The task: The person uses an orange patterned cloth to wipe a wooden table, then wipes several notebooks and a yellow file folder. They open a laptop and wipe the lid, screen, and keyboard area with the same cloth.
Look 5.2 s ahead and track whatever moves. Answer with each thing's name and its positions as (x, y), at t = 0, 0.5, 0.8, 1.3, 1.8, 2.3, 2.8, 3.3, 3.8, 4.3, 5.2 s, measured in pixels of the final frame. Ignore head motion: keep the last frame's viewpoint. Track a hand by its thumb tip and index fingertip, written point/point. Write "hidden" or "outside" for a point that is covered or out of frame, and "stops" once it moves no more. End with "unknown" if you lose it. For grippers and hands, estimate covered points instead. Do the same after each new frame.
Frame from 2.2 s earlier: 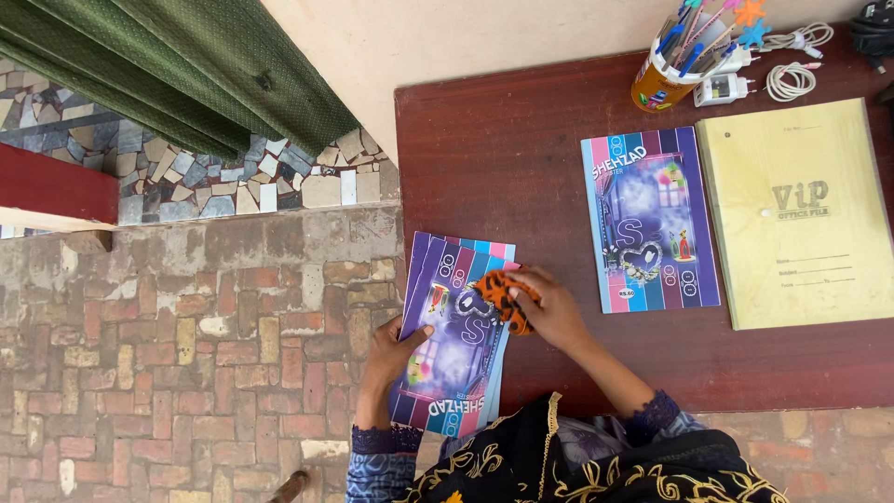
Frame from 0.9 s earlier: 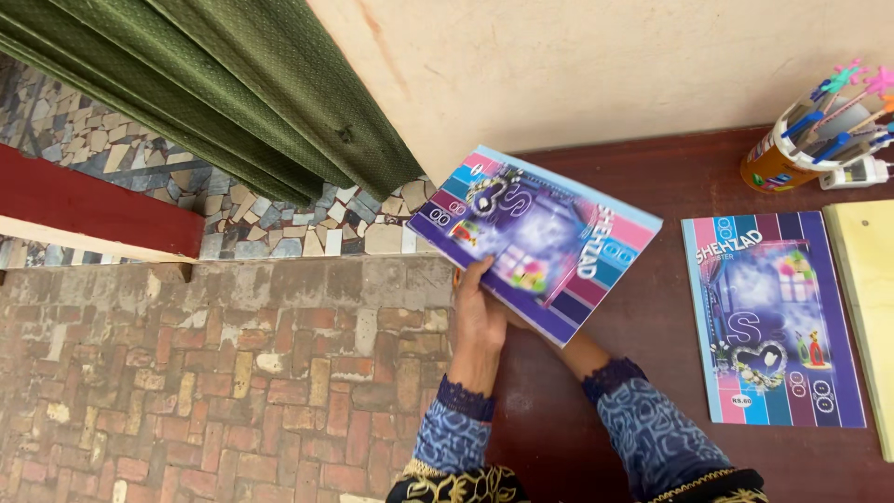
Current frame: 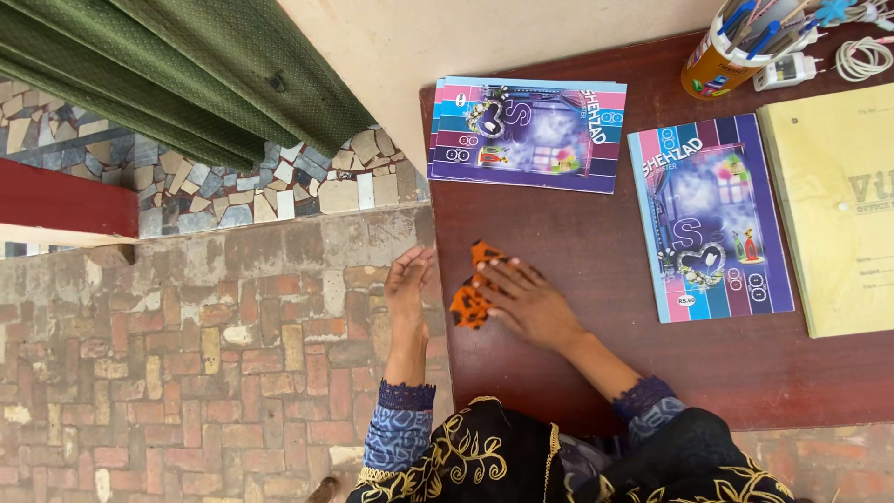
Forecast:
orange patterned cloth: (476, 286) (474, 375) (545, 234) (556, 363) (578, 380) (561, 316) (604, 202) (614, 379) (489, 389) (744, 455) (642, 390)
left hand: (421, 257)/(421, 246) (457, 309)/(455, 293) (468, 323)/(470, 306) (502, 328)/(507, 313) (542, 346)/(546, 330) (604, 325)/(575, 285) (634, 225)/(628, 194) (664, 438)/(661, 389) (529, 396)/(504, 368) (699, 426)/(704, 401) (589, 395)/(591, 381)
right hand: (487, 310)/(472, 281) (490, 406)/(468, 375) (539, 261)/(546, 229) (561, 393)/(562, 357) (526, 380)/(521, 351) (632, 379)/(636, 356) (641, 381)/(634, 368) (675, 370)/(671, 351) (628, 459)/(625, 428) (802, 481)/(822, 438) (615, 413)/(618, 366)

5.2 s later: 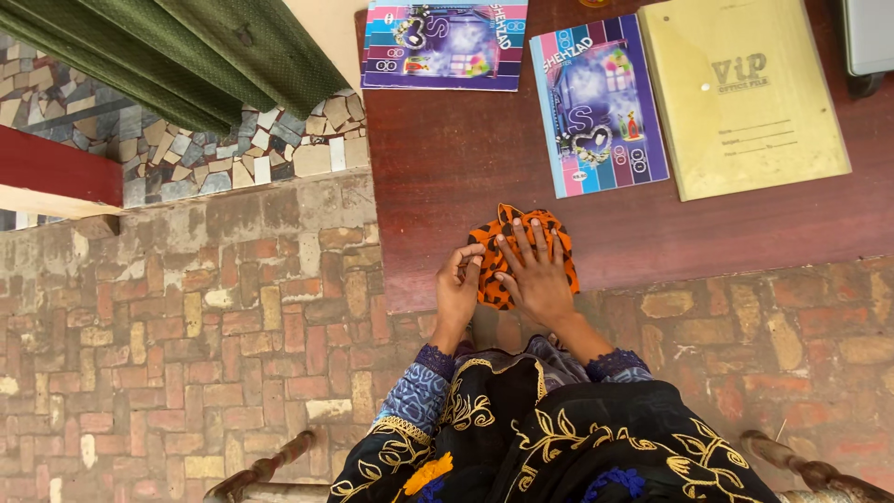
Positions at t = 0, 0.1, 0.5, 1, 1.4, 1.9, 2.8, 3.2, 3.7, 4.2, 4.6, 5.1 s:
orange patterned cloth: (520, 254) (495, 253) (449, 188) (411, 244) (535, 243) (720, 226) (514, 17) (488, 24) (467, 152) (469, 77) (428, 79) (455, 114)
purple Shehzad notebook: (444, 43) (444, 43) (444, 43) (444, 43) (444, 43) (444, 43) (444, 43) (445, 41) (424, 149) (449, 219) (449, 204) (429, 209)
left hand: (476, 259)/(479, 249) (459, 260)/(461, 249) (387, 267)/(390, 257) (383, 234)/(387, 225) (491, 232)/(498, 221) (581, 195)/(580, 172) (445, 100)/(429, 104) (436, 83)/(424, 90) (388, 157)/(394, 156) (401, 219)/(403, 216) (405, 203)/(402, 207) (392, 200)/(393, 198)
right hand: (497, 275)/(501, 236) (476, 269)/(480, 229) (429, 187)/(438, 153) (391, 261)/(389, 229) (512, 251)/(531, 214) (709, 234)/(740, 206) (540, 1)/outside (475, 29)/outside (470, 130)/(482, 121) (455, 87)/(466, 55) (432, 84)/(414, 68) (466, 106)/(464, 104)

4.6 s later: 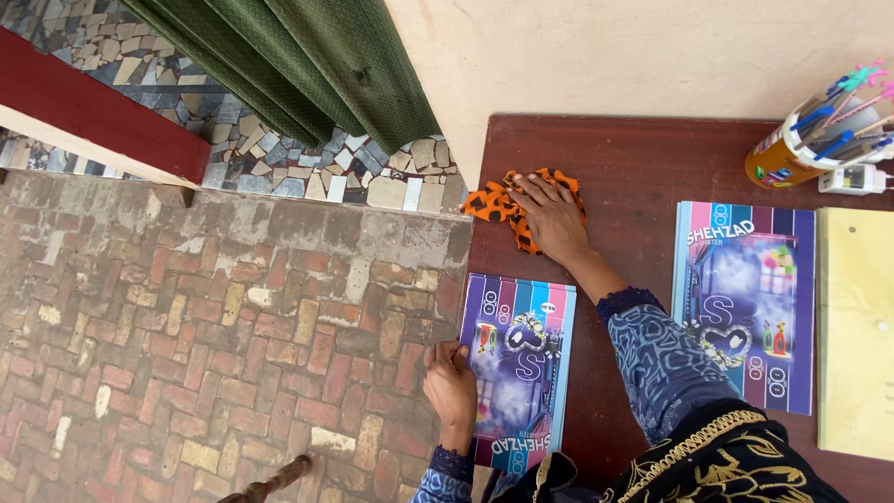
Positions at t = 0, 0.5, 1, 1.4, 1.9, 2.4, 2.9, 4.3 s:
orange patterned cloth: (525, 207) (556, 304) (495, 412) (610, 347) (686, 272) (660, 440) (580, 433) (746, 305)
purple Shehzad notebook: (514, 370) (489, 377) (541, 339) (610, 409) (655, 412) (598, 351) (614, 359) (638, 362)
purple Shehzad notebook: hidden (467, 381) (498, 410) stops
left hand: (463, 347)/(458, 349) (450, 345)/(451, 341) (483, 345)/(492, 333) (563, 374)/(565, 336) (589, 392)/(576, 345) (531, 322)/(523, 288) (596, 360)/(622, 345) (588, 346)/(611, 345)
right hand: (528, 214)/(512, 191) (574, 308)/(569, 291) (529, 421)/(509, 393) (590, 368)/(607, 344) (699, 293)/(702, 259) (638, 433)/(645, 410) (573, 473)/(588, 439) (728, 318)/(789, 296)

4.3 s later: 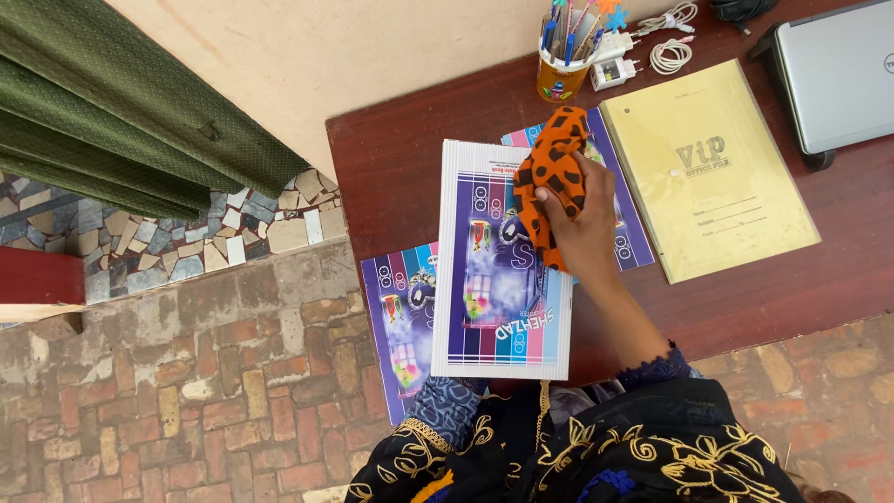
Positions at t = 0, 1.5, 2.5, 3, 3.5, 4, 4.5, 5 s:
orange patterned cloth: (552, 179) (560, 321) (533, 255) (486, 283) (563, 323) (665, 236) (738, 311) (665, 374)
purple Shehzad notebook: (503, 260) (470, 260) (464, 212) stops
purple Shehzad notebook: (408, 328) (408, 328) (351, 389) (503, 298) (525, 252) (616, 281) (673, 274) (709, 311)
left hand: (473, 270)/(493, 262) (425, 265)/(425, 255) (361, 410)/(356, 390) (466, 317)/(478, 292) (466, 279)/(485, 256) (584, 301)/(579, 286) (579, 277)/(531, 249) (660, 318)/(659, 285)
right hand: (544, 195)/(576, 160) (532, 316)/(537, 314) (526, 276)/(547, 254) (488, 323)/(476, 286) (552, 386)/(527, 358) (644, 215)/(624, 206) (709, 347)/(730, 344) (685, 377)/(671, 348)

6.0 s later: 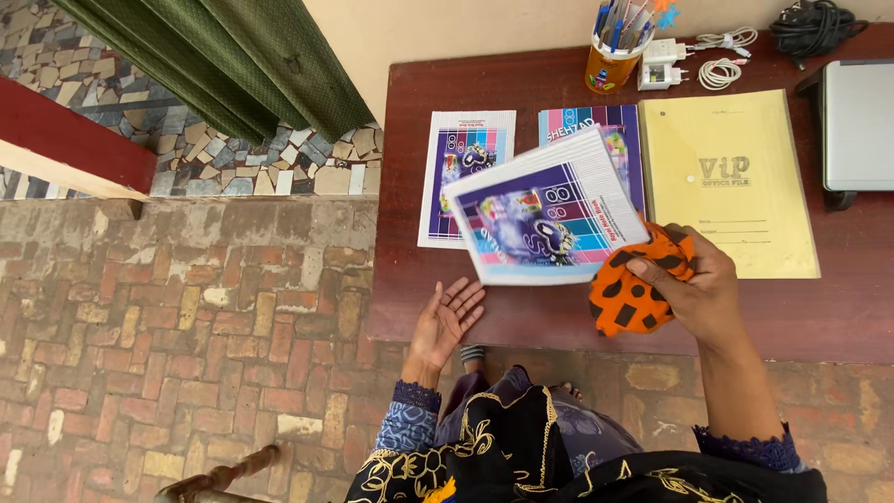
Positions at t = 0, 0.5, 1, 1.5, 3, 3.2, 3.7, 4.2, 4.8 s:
orange patterned cloth: (640, 284) (467, 251) (496, 279) stops
purple Shehzad notebook: (465, 168) (465, 168) hidden hidden hidden hidden (418, 189) (419, 200) hidden
purple Shehzad notebook: (545, 212) (442, 175) (434, 168) (429, 167) (421, 176) (422, 179) (403, 192) stops
left hand: (436, 280)/(466, 274) (406, 208)/(405, 197) (406, 211)/(395, 192) (400, 215)/(393, 194) (384, 218)/(386, 204) (377, 223)/(384, 208) (364, 231)/(370, 218) stops
right hand: (632, 266)/(642, 243) (491, 280)/(476, 251) (493, 267)/(505, 260) (453, 236)/(477, 205) (457, 218)/(479, 193) (455, 220)/(474, 198) (445, 225)/(455, 212) (449, 217)/(457, 205) (448, 220)/(455, 213)

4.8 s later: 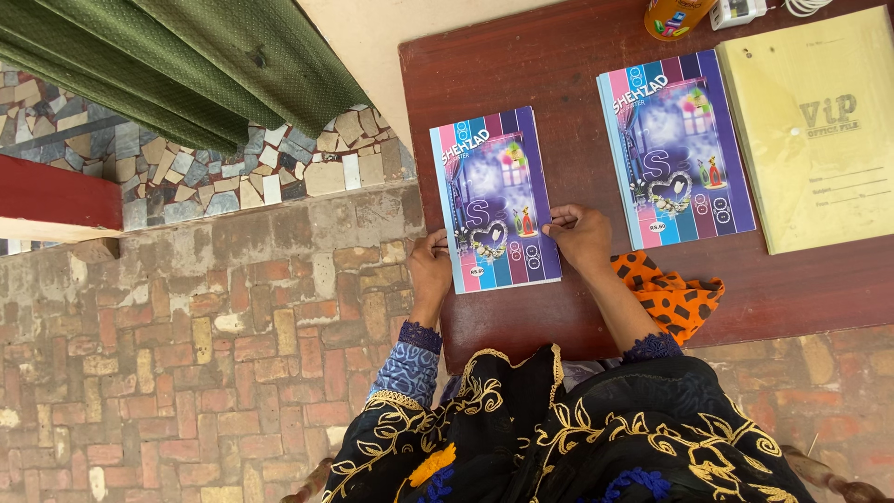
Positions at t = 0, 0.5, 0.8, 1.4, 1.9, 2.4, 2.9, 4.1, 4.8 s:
purple Shehzad notebook: (494, 200) (498, 196) (492, 198) (488, 198) (501, 196) (500, 195) (520, 185) stops
stack of purple Shehzad notebooks: (676, 149) (676, 149) (676, 149) (676, 149) (676, 149) (676, 149) (675, 142) (599, 173) (574, 175)
left hand: (437, 253)/(444, 233) (437, 247)/(442, 231) (434, 249)/(435, 234) (430, 246)/(431, 231) (440, 247)/(442, 231) (441, 243)/(439, 232) (530, 229)/(534, 212) (580, 243)/(550, 221) (536, 249)/(502, 216)
right hand: (545, 227)/(550, 217) (545, 228)/(550, 217) (538, 225)/(544, 215) (534, 225)/(538, 215) (544, 224)/(547, 213) (550, 220)/(553, 210) (700, 190)/(747, 167) (615, 219)/(661, 189) (586, 220)/(633, 191)

